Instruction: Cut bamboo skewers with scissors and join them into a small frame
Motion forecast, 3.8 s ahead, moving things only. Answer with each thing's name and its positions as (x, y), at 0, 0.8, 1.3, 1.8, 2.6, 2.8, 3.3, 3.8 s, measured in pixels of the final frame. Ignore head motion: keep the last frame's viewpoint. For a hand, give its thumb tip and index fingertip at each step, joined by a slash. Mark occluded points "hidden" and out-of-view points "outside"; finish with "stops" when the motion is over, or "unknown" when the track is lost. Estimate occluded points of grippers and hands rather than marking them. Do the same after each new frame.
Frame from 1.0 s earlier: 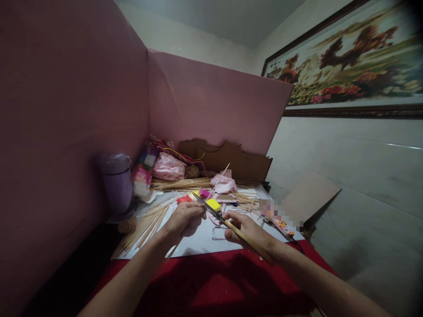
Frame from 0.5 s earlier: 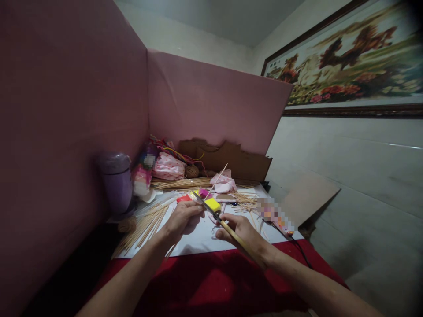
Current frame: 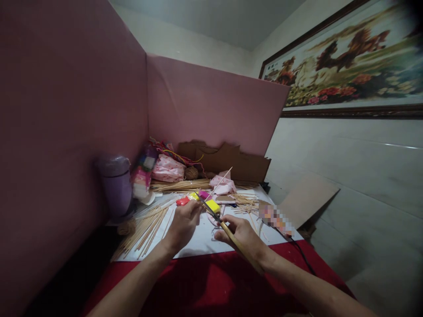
gold-handled scissors: (223, 225) (225, 230) (223, 227) (224, 230) (222, 225) (221, 225) (223, 229) (230, 206)
bamboo skewer: (211, 191) (215, 197) (214, 194) (215, 196) (214, 193) (212, 195) (213, 197) (206, 183)
left hand: (204, 208)/(201, 217) (205, 220)/(195, 222) (206, 209)/(197, 217) (204, 221)/(193, 224) (205, 206)/(196, 215) (203, 217)/(192, 219) (203, 222)/(194, 223) (200, 199)/(194, 207)
right hand: (213, 235)/(217, 231) (219, 248)/(226, 239) (215, 243)/(221, 232) (217, 252)/(223, 238) (213, 242)/(219, 228) (215, 246)/(220, 229) (216, 252)/(222, 235) (229, 212)/(231, 207)

